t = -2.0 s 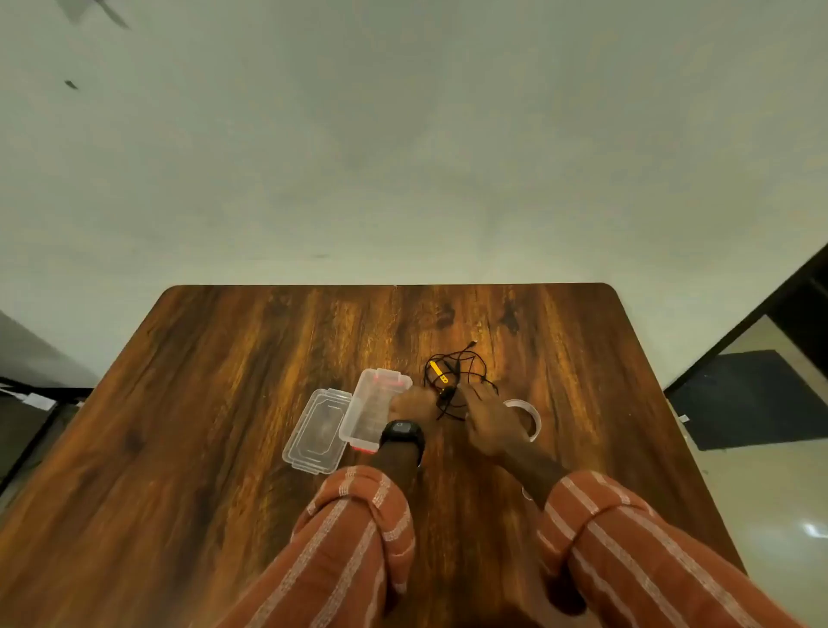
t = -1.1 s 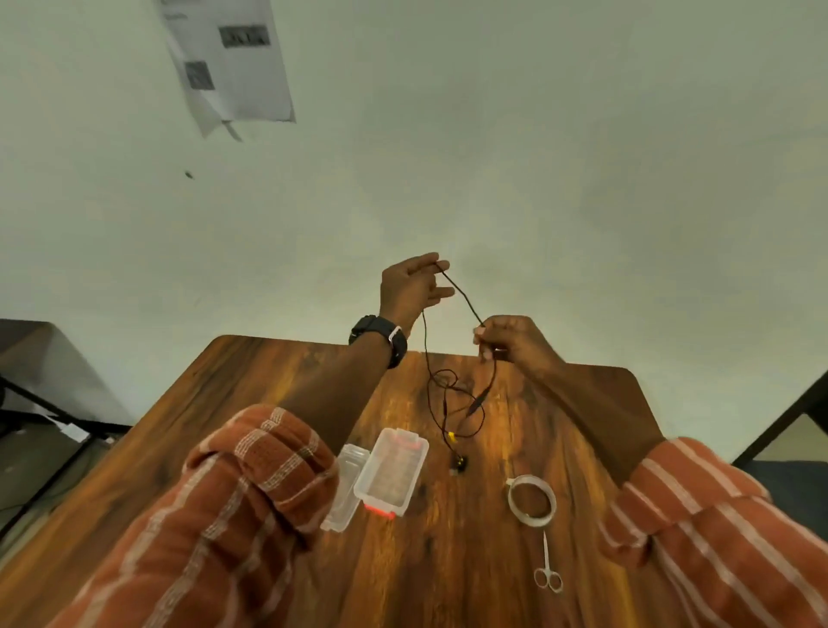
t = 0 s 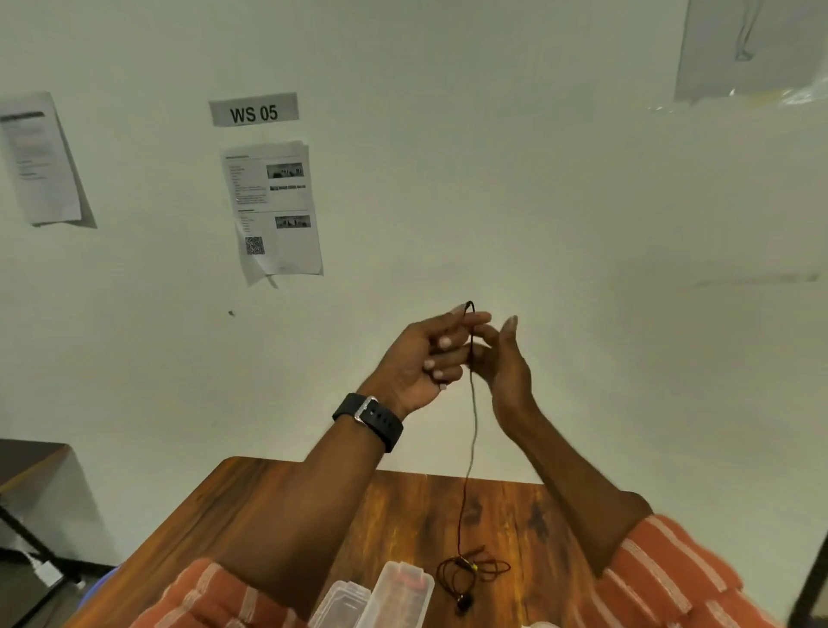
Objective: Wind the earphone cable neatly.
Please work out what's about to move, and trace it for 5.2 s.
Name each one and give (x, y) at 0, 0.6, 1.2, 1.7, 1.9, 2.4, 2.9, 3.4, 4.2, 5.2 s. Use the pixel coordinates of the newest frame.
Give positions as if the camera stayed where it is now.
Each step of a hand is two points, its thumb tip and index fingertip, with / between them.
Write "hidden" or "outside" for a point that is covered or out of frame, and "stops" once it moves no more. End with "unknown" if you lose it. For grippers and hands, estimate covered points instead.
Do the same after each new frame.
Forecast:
black earphones with yellow tie: (472, 447) (506, 438) (446, 388) (504, 367) (436, 359) (481, 388) (442, 371) (441, 360) (438, 345) (445, 452)
left hand: (461, 314)/(489, 319) (445, 352)/(467, 359) (397, 278)/(401, 268) (433, 312)/(482, 320) (398, 258)/(425, 257) (448, 354)/(505, 378) (429, 321)/(433, 334) (404, 291)/(452, 290) (420, 295)/(459, 302) (434, 420)/(432, 446)
right hand: (500, 321)/(455, 337) (491, 315)/(482, 341) (459, 409)/(447, 421) (482, 325)/(472, 338) (455, 399)/(444, 406) (499, 319)/(491, 338) (481, 389)/(473, 404) (459, 403)/(448, 416) (464, 393)/(454, 400) (472, 427)/(457, 454)

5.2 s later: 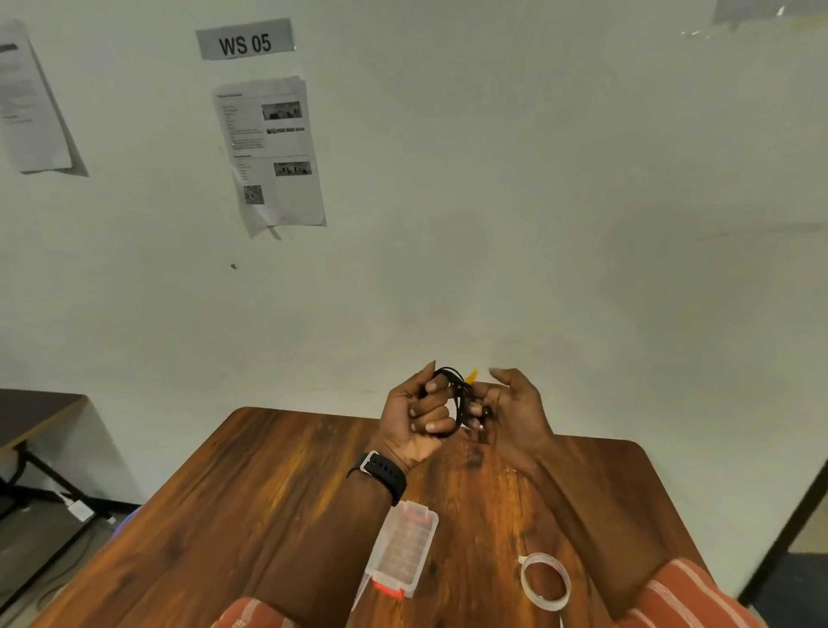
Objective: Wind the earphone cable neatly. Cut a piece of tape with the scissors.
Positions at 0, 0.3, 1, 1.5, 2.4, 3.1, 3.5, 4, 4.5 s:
black earphones with yellow tie: (453, 396) (442, 426) (443, 493) (457, 614) outside stops
white tape roll: (545, 581) (545, 581) (545, 581) (545, 581) (545, 581) (512, 543) (476, 495) (499, 510) (476, 510)
left hand: (441, 368)/(439, 392) (432, 401)/(435, 418) (433, 470)/(445, 483) (443, 597)/(449, 595) (441, 621)/(442, 614) (424, 589)/(424, 582) (462, 477)/(459, 462) (445, 450)/(447, 457) (447, 469)/(447, 478)
right hand: (479, 374)/(463, 399) (458, 415)/(456, 428) (454, 490)/(448, 493) (478, 617)/(472, 606) (467, 618)/(477, 615) (517, 577)/(517, 562) (486, 531)/(485, 518) (504, 501)/(494, 503) outside

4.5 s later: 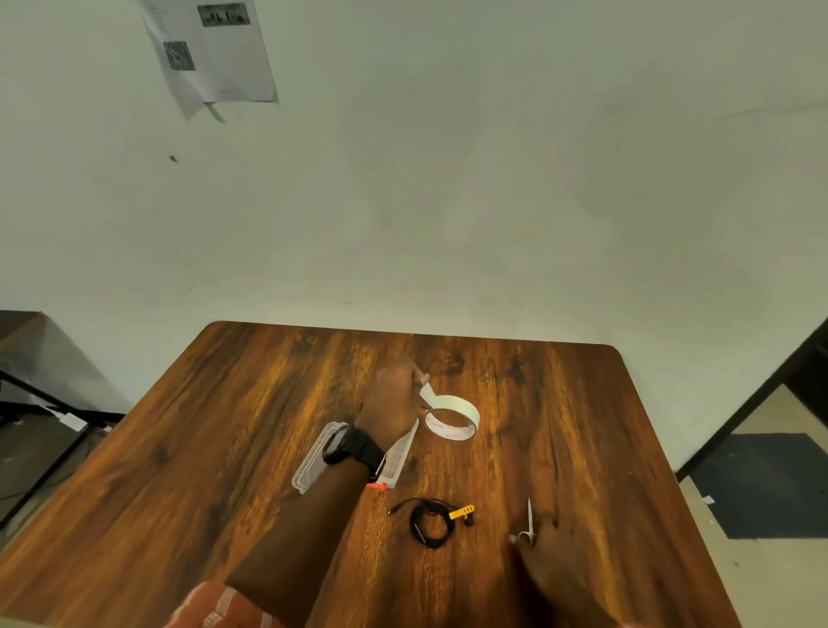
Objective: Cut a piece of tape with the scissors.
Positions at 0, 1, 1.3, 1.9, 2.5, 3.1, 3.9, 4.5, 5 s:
white tape roll: (453, 417) (435, 403) (427, 389) (427, 395) (433, 398) (433, 398) (453, 395) (453, 375) (440, 366)
small metal scissors: (530, 524) (521, 430) (510, 383) (505, 411) (474, 366) (458, 364) (465, 374) (465, 390) (506, 335)
left hand: (425, 375)/(424, 384) (417, 349)/(416, 355) (424, 340)/(420, 343) (424, 346)/(424, 343) (436, 343)/(433, 344) (430, 343)/(433, 340) (419, 322)/(419, 324) (417, 324)/(419, 329) (446, 300)/(444, 307)
right hand: (513, 537)/(537, 521) (511, 451)/(503, 431) (502, 404)/(497, 387) (492, 424)/(489, 411) (479, 395)/(482, 382) (473, 375)/(458, 354) (444, 378)/(445, 382) (440, 390)/(449, 385) (474, 335)/(490, 326)

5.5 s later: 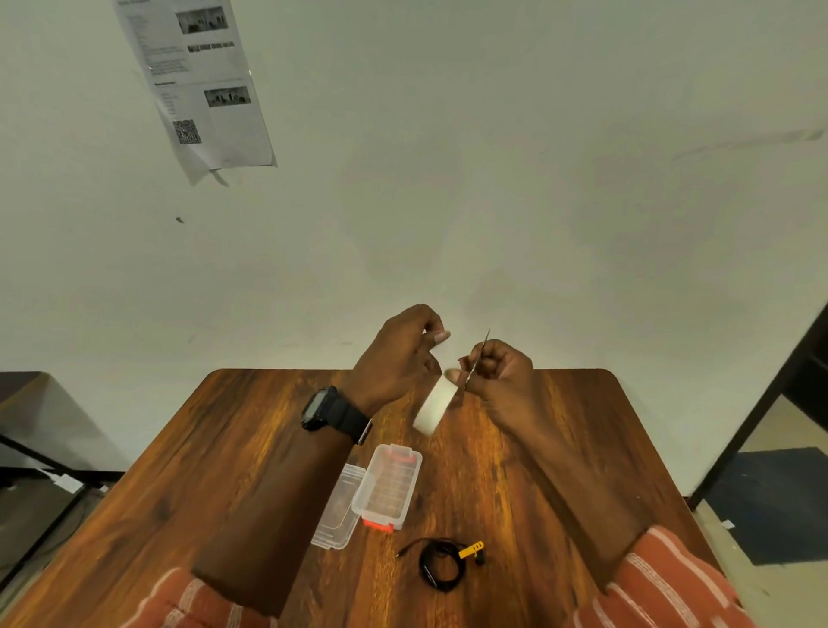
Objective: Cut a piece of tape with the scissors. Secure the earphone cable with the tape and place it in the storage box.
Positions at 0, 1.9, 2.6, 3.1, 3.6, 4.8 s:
black earphones with yellow tie: (444, 565) (444, 565) (444, 565) (449, 564) (448, 563) (459, 528)
white tape roll: (436, 404) (500, 526) stops
small metal scissors: (476, 361) (564, 521) stops
small piece of white tape: hidden (441, 454) (473, 492) (517, 565) (501, 577) (493, 488)
left hand: (440, 339)/(438, 338) (435, 441)/(437, 448) (458, 481)/(463, 493) (447, 554)/(439, 539) (443, 552)/(437, 550) (450, 517)/(468, 525)
right hand: (451, 371)/(469, 363) (494, 454)/(488, 459) (476, 501)/(476, 502) (513, 579)/(515, 577) (497, 588)/(497, 588) (497, 498)/(496, 498)

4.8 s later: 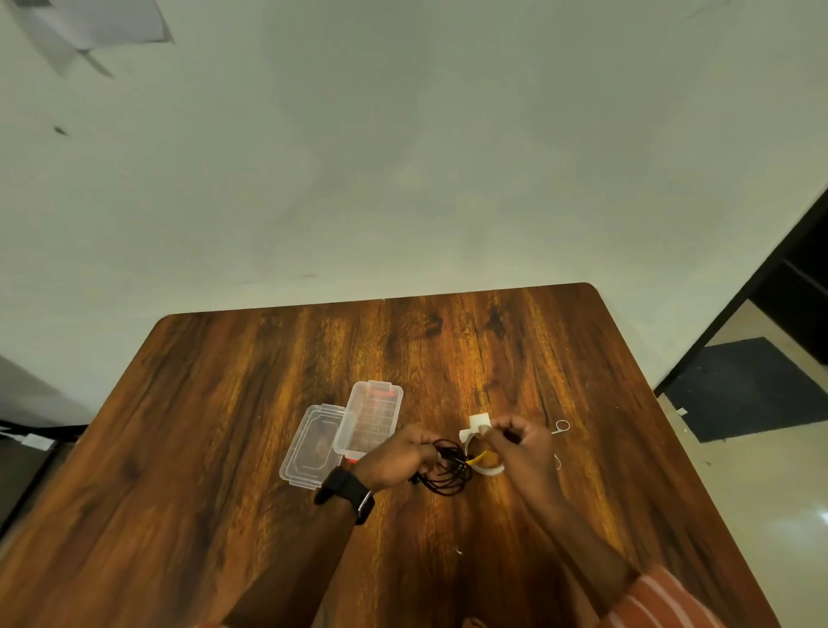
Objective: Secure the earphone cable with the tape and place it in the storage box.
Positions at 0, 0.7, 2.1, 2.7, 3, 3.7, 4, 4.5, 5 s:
black earphones with yellow tie: (446, 467) (430, 447) (422, 463) (420, 471) (415, 473) (427, 416) (415, 424) (395, 473) (406, 470)
small piece of white tape: (480, 422) (440, 426) (428, 425) (428, 442) (421, 453) (431, 398) (420, 406) (394, 455) hidden
clear plastic box with orange latches: (369, 420) (369, 420) (369, 420) (369, 420) (369, 420) (368, 412) (415, 465) (406, 466) (407, 460)
left hand: (436, 456)/(455, 461) (415, 420)/(421, 417) (408, 428)/(418, 416) (412, 447)/(414, 443) (409, 450)/(409, 446) (400, 445)/(347, 410) (399, 509)/(395, 423) (382, 545)/(361, 457) (398, 481)/(389, 455)
right hand: (484, 432)/(483, 432) (439, 437)/(434, 430) (423, 447)/(420, 429) (420, 438)/(424, 448) (417, 461)/(415, 454) (430, 398)/(429, 396) (416, 410)/(415, 404) (394, 459)/(394, 457) (440, 456)/(420, 443)

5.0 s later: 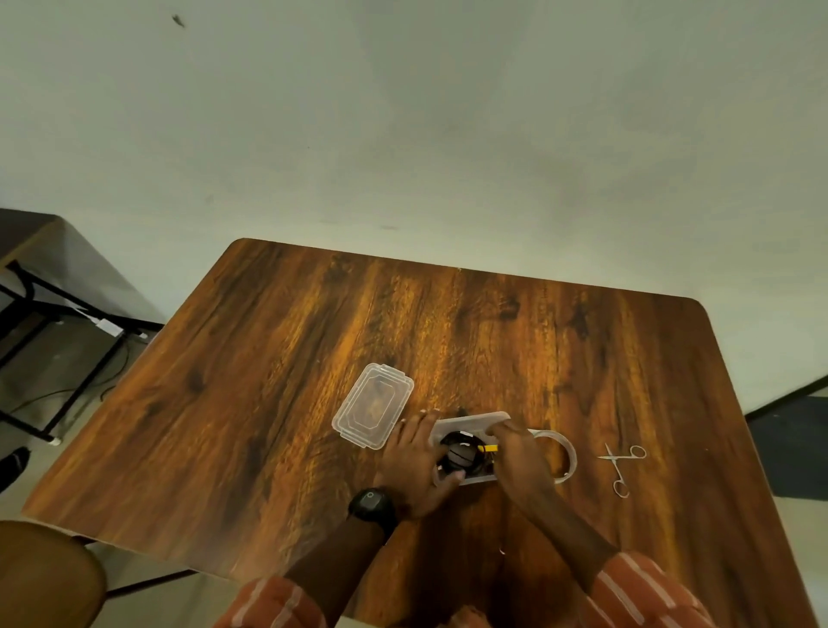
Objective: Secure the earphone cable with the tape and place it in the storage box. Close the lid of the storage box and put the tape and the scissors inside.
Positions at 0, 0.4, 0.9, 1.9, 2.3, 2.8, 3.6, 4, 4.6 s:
black earphones with yellow tie: (463, 454) (463, 455) (463, 455) (463, 455) (463, 455) (463, 455) (465, 439) (466, 427) hidden
white tape roll: (551, 456) (551, 456) (551, 456) (551, 456) (551, 456) (551, 456) (551, 456) (553, 464) (464, 424)
clear plastic box with orange latches: (471, 448) (472, 448) (479, 461) (476, 455) (475, 459) (477, 462) (475, 442) (475, 430) (480, 433)
clear plastic lid: (373, 405) (370, 399) (483, 436) (476, 450) (475, 455) (477, 458) (475, 435) (475, 425) (482, 427)
left hand: (461, 469)/(451, 437) (372, 442)/(370, 432) (435, 400)/(443, 398) (439, 446)/(434, 453) (432, 449)/(426, 462) (433, 449)/(428, 458) (430, 433)/(429, 438) (442, 438)/(444, 445) (445, 452)/(447, 456)
right hand: (505, 453)/(485, 432) (505, 471)/(491, 459) (519, 432)/(519, 417) (509, 462)/(516, 441) (499, 470)/(503, 438) (502, 476)/(506, 438) (513, 448)/(509, 435) (542, 508)/(548, 466) (469, 459)/(457, 430)

